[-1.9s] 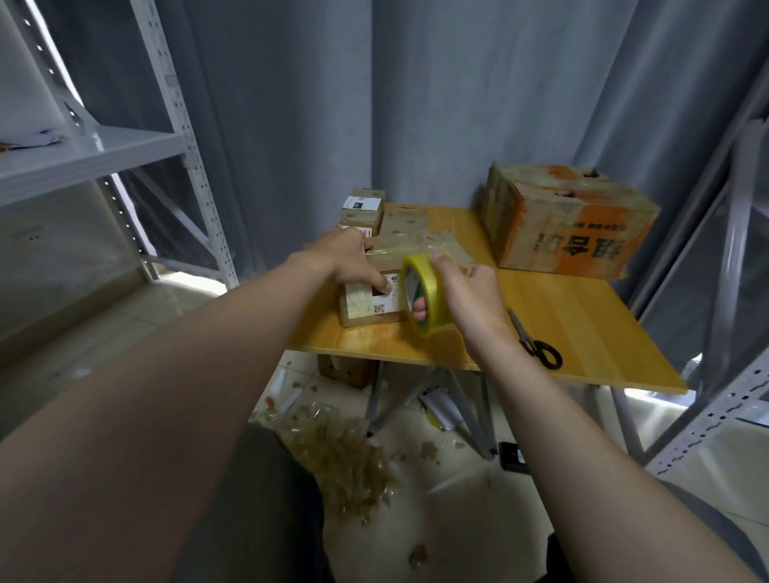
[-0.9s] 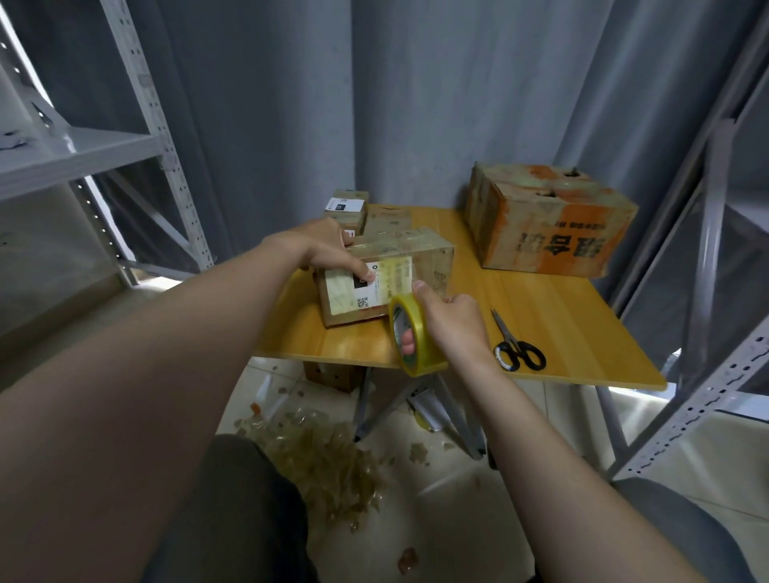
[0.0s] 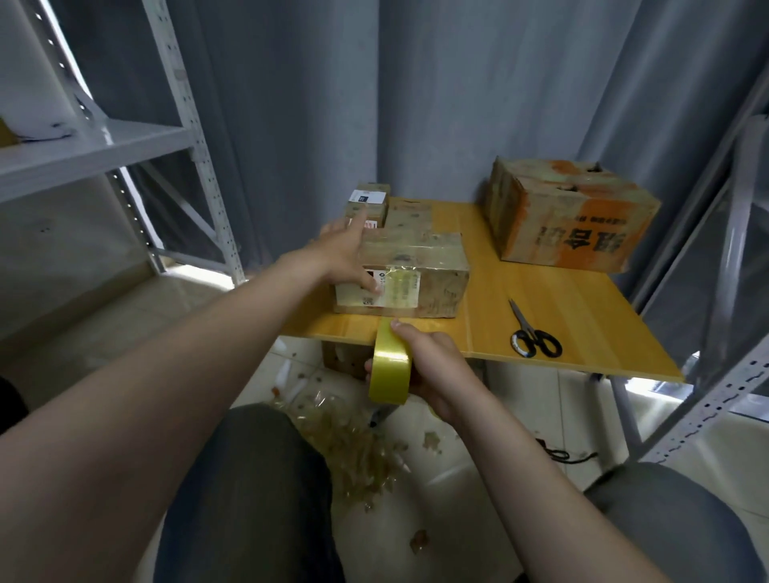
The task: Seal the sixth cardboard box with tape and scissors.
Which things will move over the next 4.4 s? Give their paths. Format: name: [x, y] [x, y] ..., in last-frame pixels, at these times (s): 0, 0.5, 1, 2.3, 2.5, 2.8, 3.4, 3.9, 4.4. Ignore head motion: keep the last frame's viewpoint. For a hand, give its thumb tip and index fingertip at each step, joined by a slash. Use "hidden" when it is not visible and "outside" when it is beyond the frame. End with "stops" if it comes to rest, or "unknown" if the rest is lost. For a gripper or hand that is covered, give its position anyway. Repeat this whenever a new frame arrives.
yellow packing tape roll: [390, 362] [386, 362] [391, 363] [381, 367] [378, 369] [377, 371] [380, 378] [390, 378] [400, 327]
black-handled scissors: [530, 332] [530, 332] [525, 329] [457, 320] [450, 319] [452, 319] [451, 334] [462, 288] [503, 274]
left hand: [382, 294]/[366, 214] [388, 309]/[395, 323] [412, 319]/[409, 323] [397, 319]/[400, 321] [396, 322]/[396, 324] [397, 325]/[399, 326] [399, 335]/[399, 335] [412, 328]/[416, 334] [434, 269]/[435, 280]
right hand: [384, 318]/[393, 334] [388, 326]/[393, 345] [533, 332]/[545, 344] [447, 336]/[465, 338] [443, 336]/[454, 337] [448, 337]/[459, 339] [449, 353]/[458, 346] [452, 301]/[466, 293] [492, 273]/[509, 287]

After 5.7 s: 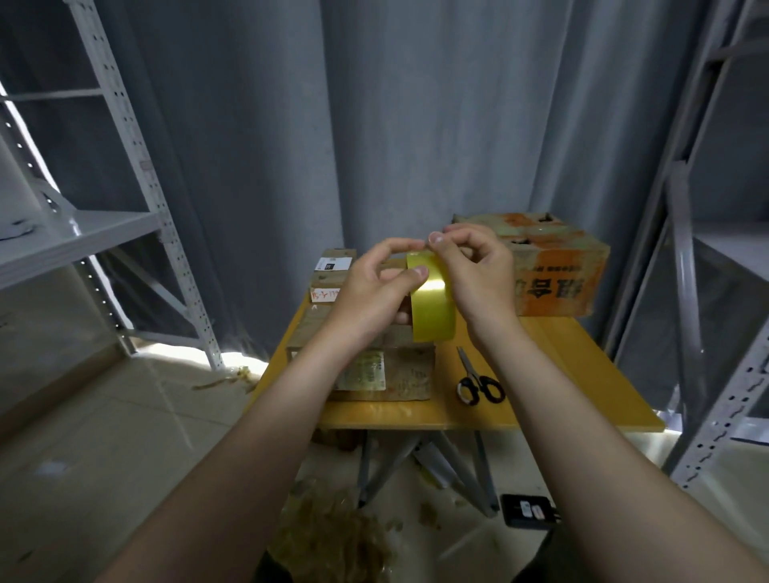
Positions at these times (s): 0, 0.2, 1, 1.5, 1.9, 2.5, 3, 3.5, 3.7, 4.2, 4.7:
small taped cardboard box with shipping label: [367, 358] [367, 358] [367, 358] [372, 328] [374, 294] [366, 283] [363, 288] [385, 288] [394, 282] [405, 292] [406, 295]
yellow packing tape roll: [431, 296] [449, 292] [494, 319] [524, 342] stops
left hand: [421, 267]/[424, 245] [440, 261]/[443, 240] [487, 323]/[468, 293] [405, 321]/[386, 266] [393, 255]/[344, 247] [372, 247]/[338, 253] [344, 254]/[331, 258] [364, 254]/[346, 242] [429, 305]/[382, 248] [414, 310]/[375, 269] [396, 311]/[365, 266]
right hand: [433, 240]/[434, 248] [455, 232]/[454, 243] [498, 317]/[523, 277] [462, 290]/[458, 283] [411, 235]/[418, 249] [397, 228]/[415, 230] [393, 236]/[404, 230] [422, 225]/[406, 250] [432, 228]/[428, 246] [445, 226]/[448, 245] [458, 237]/[439, 265]

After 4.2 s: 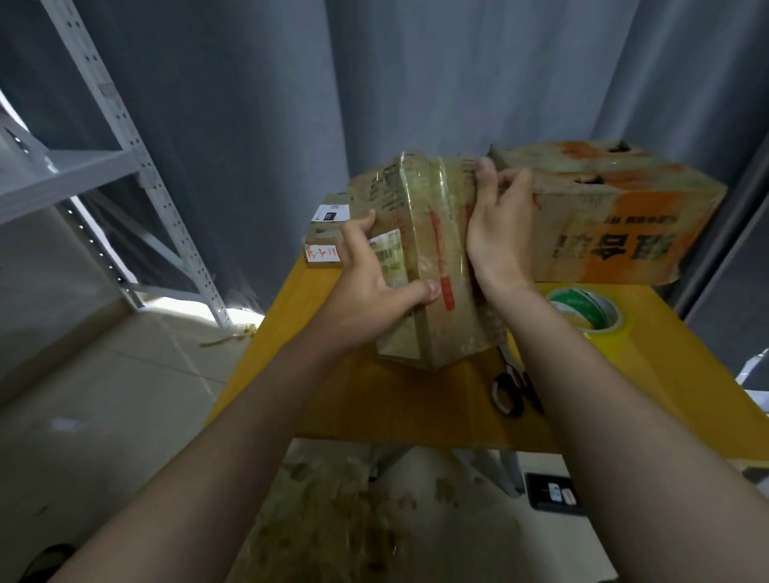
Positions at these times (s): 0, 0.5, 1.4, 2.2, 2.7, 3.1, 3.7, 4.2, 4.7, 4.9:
small taped cardboard box with shipping label: [423, 260] [424, 262] [411, 251] [420, 259] [403, 252] [374, 246] [417, 252] [403, 257] [344, 199] [386, 177]
left hand: [436, 283]/[381, 224] [410, 285]/[367, 218] [452, 292]/[345, 193] [438, 315]/[362, 207] [381, 294]/[358, 214] [417, 270]/[319, 205] [442, 287]/[398, 216] [375, 280]/[371, 233] [323, 220]/[327, 222] [369, 199]/[374, 202]
right hand: [487, 156]/[487, 187] [504, 174]/[474, 216] [448, 163]/[465, 172] [481, 172]/[491, 164] [465, 199]/[452, 219] [439, 202]/[424, 212] [481, 180]/[493, 187] [493, 222]/[511, 227] [398, 248]/[396, 258] [424, 223]/[429, 230]

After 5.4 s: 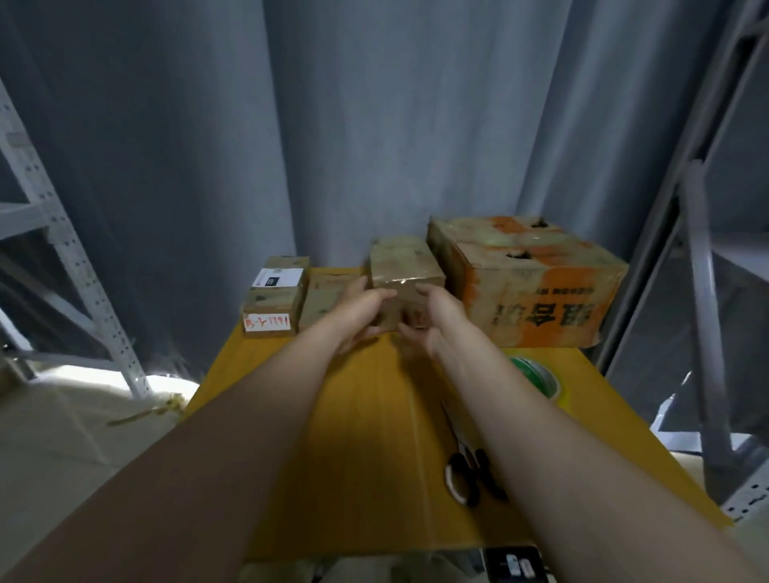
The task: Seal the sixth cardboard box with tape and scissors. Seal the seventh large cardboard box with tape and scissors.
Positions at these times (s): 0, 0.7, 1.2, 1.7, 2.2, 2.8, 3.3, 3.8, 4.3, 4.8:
large orange-printed cardboard box: [526, 280] [531, 282] [552, 248] [465, 158] [284, 416] [304, 433] [298, 432] [325, 414] stops
left hand: [396, 291]/[393, 281] [476, 260]/[476, 268] [483, 245]/[481, 234] [337, 145]/[328, 160] [117, 405]/[115, 396] [211, 368]/[220, 367] [211, 367]/[217, 370] [275, 335]/[283, 348] [266, 327]/[268, 339] [237, 337]/[257, 345]
right hand: [414, 290]/[410, 288] [614, 261]/[645, 276] [629, 239]/[640, 249] [580, 198]/[577, 225] [408, 383]/[407, 392] [260, 413]/[257, 392] [252, 406]/[257, 405] [377, 302]/[381, 275] [375, 306]/[383, 298] [379, 305]/[384, 290]

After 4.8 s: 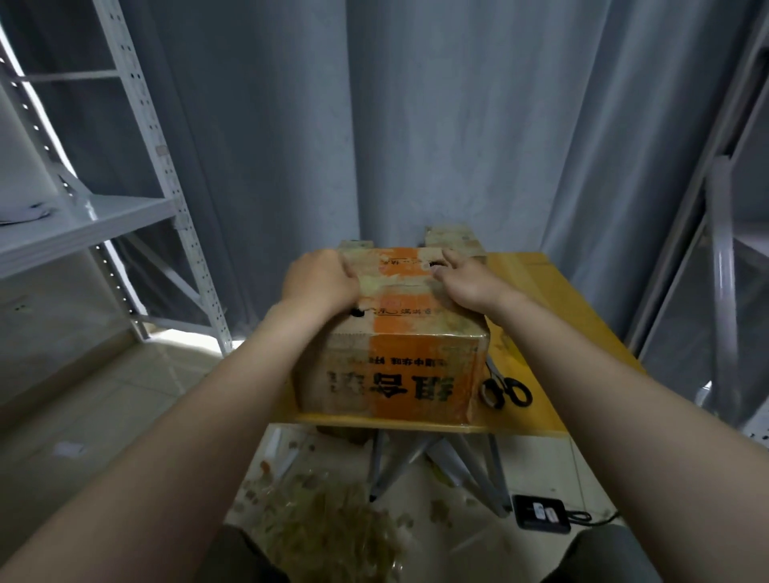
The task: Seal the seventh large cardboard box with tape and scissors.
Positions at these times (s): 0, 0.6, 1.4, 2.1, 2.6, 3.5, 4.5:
yellow packing tape roll: [548, 341] [548, 341] [473, 206] [395, 276] [382, 396] [383, 416] [385, 415]
left hand: [346, 279]/[356, 288] [350, 298]/[342, 306] [448, 251]/[424, 225] [412, 272]/[409, 269] [393, 318]/[403, 349] [389, 345]/[380, 380] [398, 354]/[382, 377]
right hand: [437, 265]/[439, 257] [512, 316]/[505, 310] [475, 211]/[475, 207] [406, 218]/[409, 217] [402, 216]/[404, 222] [381, 259]/[387, 259] [331, 277]/[364, 262]

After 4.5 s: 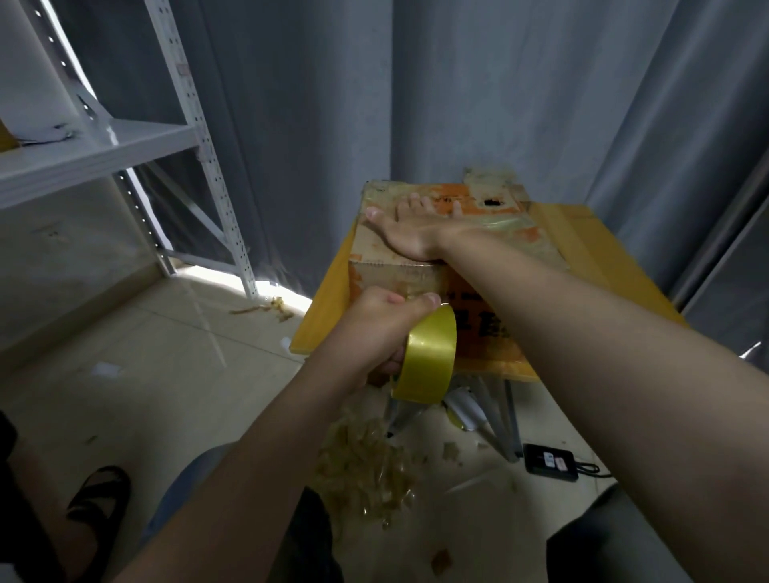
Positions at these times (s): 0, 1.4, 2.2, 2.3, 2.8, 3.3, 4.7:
yellow packing tape roll: [427, 353] [430, 382] [428, 386] [426, 386] [427, 379] [422, 380] [419, 416]
black-handled scissors: hidden [551, 340] [533, 215] [522, 227] [523, 288] [516, 284] [499, 352]
left hand: [444, 293]/[424, 316] [436, 329]/[438, 326] [433, 324]/[432, 325] [431, 325]/[433, 327] [433, 314]/[432, 320] [427, 304]/[424, 320] [428, 341]/[436, 357]
right hand: [371, 210]/[404, 199] [542, 345]/[565, 341] [515, 238]/[522, 231] [505, 252]/[513, 239] [515, 314]/[511, 282] [503, 311]/[505, 282] [491, 363]/[507, 340]

